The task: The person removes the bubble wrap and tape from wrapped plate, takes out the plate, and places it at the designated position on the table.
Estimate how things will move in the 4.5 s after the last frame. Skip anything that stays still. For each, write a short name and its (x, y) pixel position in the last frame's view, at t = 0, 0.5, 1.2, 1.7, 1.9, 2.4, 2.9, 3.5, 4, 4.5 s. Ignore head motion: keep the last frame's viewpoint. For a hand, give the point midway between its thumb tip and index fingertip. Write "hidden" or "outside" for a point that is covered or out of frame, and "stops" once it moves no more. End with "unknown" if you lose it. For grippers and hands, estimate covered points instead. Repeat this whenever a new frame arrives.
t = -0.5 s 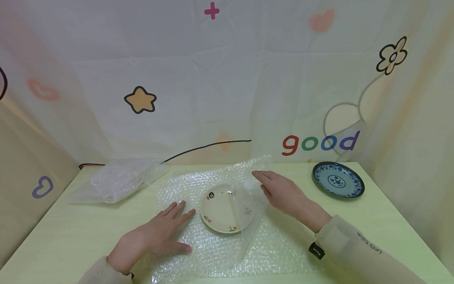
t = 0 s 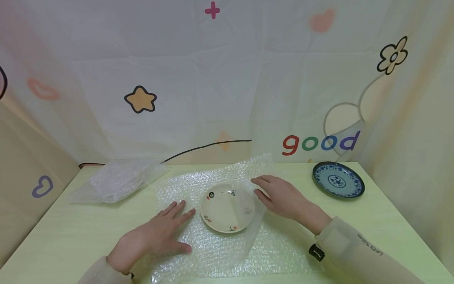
right hand: (254, 185) (258, 188) (266, 190) (266, 197) (266, 200) (268, 206) (272, 208) (276, 213) (280, 219) (281, 224)

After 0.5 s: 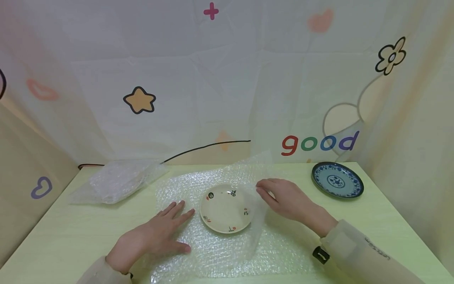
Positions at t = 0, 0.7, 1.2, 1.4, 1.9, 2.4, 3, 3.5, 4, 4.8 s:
right hand: (257, 188) (265, 190) (265, 197) (265, 200) (268, 206) (272, 208) (276, 213) (280, 219) (280, 225) (280, 225)

